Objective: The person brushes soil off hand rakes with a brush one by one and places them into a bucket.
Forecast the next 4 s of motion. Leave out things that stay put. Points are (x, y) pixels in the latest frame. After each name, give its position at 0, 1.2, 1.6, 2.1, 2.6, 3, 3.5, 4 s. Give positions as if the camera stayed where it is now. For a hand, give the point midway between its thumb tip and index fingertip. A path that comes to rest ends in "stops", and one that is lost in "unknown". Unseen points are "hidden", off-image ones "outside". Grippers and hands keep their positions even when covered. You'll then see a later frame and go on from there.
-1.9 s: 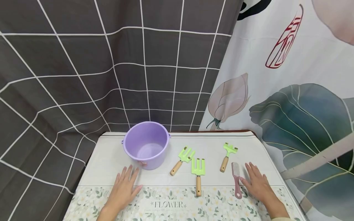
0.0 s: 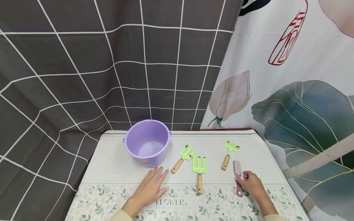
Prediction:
pink cleaning brush: (238, 177) (238, 176) (238, 176) (238, 174) (240, 170) (238, 168) (236, 166) (235, 165)
left hand: (170, 180) (178, 173) (179, 174) (180, 172) (180, 170) (181, 168) (182, 165) (181, 165)
right hand: (244, 177) (243, 182) (243, 181) (242, 179) (242, 175) (240, 170) (236, 170) (234, 168)

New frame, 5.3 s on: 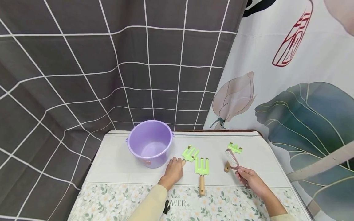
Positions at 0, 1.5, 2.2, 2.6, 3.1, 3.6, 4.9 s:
pink cleaning brush: (235, 166) (233, 163) (227, 157) (221, 157) (215, 154) (209, 153) (204, 148)
green hand rake with wooden handle: (186, 159) (183, 156) (184, 154) (185, 154) (187, 153) (189, 153) (188, 150)
left hand: (183, 167) (183, 161) (186, 161) (187, 160) (190, 159) (191, 159) (192, 156)
right hand: (238, 170) (237, 170) (233, 160) (227, 159) (221, 156) (214, 154) (209, 148)

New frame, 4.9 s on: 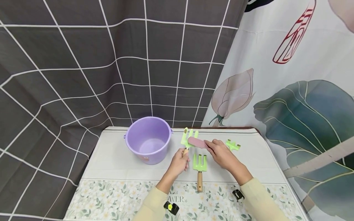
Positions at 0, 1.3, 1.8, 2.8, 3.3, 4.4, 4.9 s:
pink cleaning brush: (202, 145) (205, 146) (205, 143) (208, 137) (205, 145) (206, 140) (204, 146)
right hand: (208, 146) (210, 146) (211, 144) (214, 139) (211, 145) (212, 142) (210, 147)

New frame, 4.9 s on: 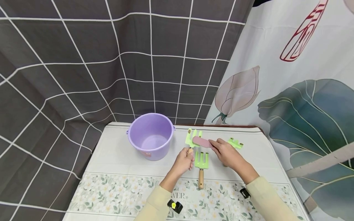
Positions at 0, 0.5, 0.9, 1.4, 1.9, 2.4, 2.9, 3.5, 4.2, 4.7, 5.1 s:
pink cleaning brush: (207, 144) (209, 138) (211, 134) (211, 137) (208, 143) (209, 139) (213, 135) (209, 141) (203, 144) (203, 142) (205, 138)
right hand: (213, 145) (215, 140) (218, 135) (217, 138) (213, 144) (215, 140) (220, 137) (216, 144) (210, 146) (209, 143) (211, 139)

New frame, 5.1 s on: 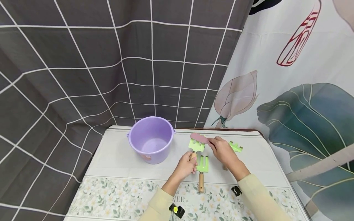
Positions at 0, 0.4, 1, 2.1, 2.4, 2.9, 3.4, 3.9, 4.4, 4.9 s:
pink cleaning brush: (205, 141) (206, 138) (203, 145) (206, 139) (206, 138) (201, 148) (203, 142) (206, 137) (211, 135) (207, 148)
right hand: (211, 142) (213, 139) (209, 146) (212, 141) (212, 140) (207, 149) (209, 145) (212, 139) (218, 139) (214, 151)

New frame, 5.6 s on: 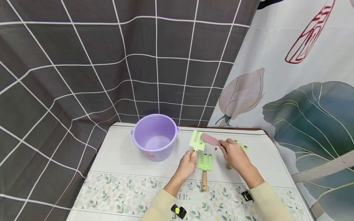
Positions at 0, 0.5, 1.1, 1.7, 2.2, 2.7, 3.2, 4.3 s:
pink cleaning brush: (215, 142) (211, 146) (214, 143) (215, 140) (221, 141) (220, 142) (219, 144) (212, 151)
right hand: (222, 145) (219, 149) (219, 145) (222, 142) (228, 144) (227, 146) (227, 148) (219, 154)

